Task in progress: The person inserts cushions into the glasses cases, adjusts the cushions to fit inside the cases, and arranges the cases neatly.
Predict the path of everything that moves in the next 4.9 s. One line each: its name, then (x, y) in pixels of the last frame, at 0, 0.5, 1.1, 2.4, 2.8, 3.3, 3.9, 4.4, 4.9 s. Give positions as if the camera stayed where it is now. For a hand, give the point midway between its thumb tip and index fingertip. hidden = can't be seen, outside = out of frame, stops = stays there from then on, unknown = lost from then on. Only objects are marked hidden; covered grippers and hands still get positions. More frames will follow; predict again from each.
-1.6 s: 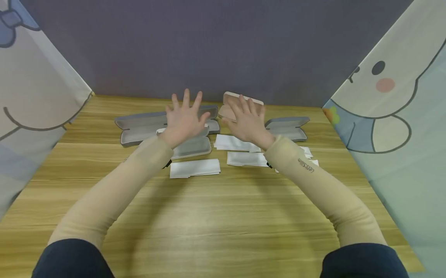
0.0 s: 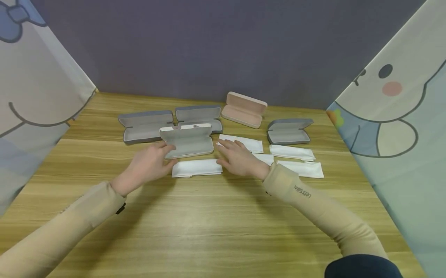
folded white cloth cushion: (197, 168) (197, 168) (197, 168) (197, 166) (195, 161) (192, 152) (188, 145) stops
left hand: (171, 157) (172, 168) (170, 171) (170, 168) (168, 162) (164, 153) (161, 145) stops
right hand: (214, 153) (213, 161) (215, 164) (217, 163) (216, 159) (213, 149) (207, 143) stops

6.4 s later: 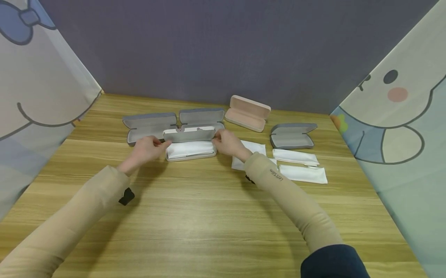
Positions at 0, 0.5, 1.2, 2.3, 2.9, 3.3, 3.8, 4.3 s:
white bear-print glasses case: (190, 140) (191, 141) (191, 142) (191, 146) stops
left hand: (162, 144) (158, 133) (160, 134) (165, 140) (163, 141) stops
right hand: (212, 140) (210, 132) (210, 130) (209, 134) (208, 137) stops

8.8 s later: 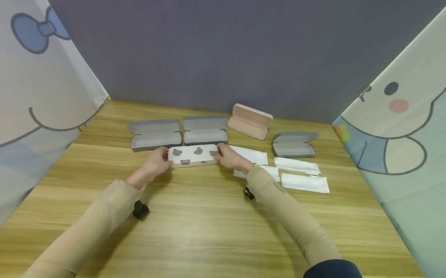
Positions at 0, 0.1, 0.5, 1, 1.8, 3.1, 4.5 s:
white bear-print glasses case: (194, 155) (194, 155) (193, 155) (191, 158) (190, 168) (191, 182) (191, 184)
left hand: (167, 158) (167, 158) (166, 158) (164, 160) (161, 172) (162, 187) (161, 189)
right hand: (213, 151) (213, 151) (212, 152) (211, 154) (210, 165) (213, 181) (213, 183)

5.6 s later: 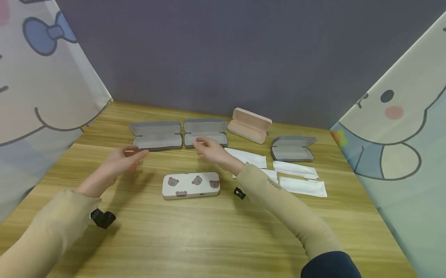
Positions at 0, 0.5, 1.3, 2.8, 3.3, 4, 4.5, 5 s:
gray glasses case: (157, 136) (157, 136) (156, 137) (155, 145) (163, 149) (166, 154) (167, 154) hidden
left hand: (136, 149) (122, 128) (121, 125) (125, 133) (134, 138) (139, 144) (139, 144) unknown
right hand: (191, 140) (179, 129) (174, 121) (174, 131) (183, 136) (187, 142) (188, 142) unknown

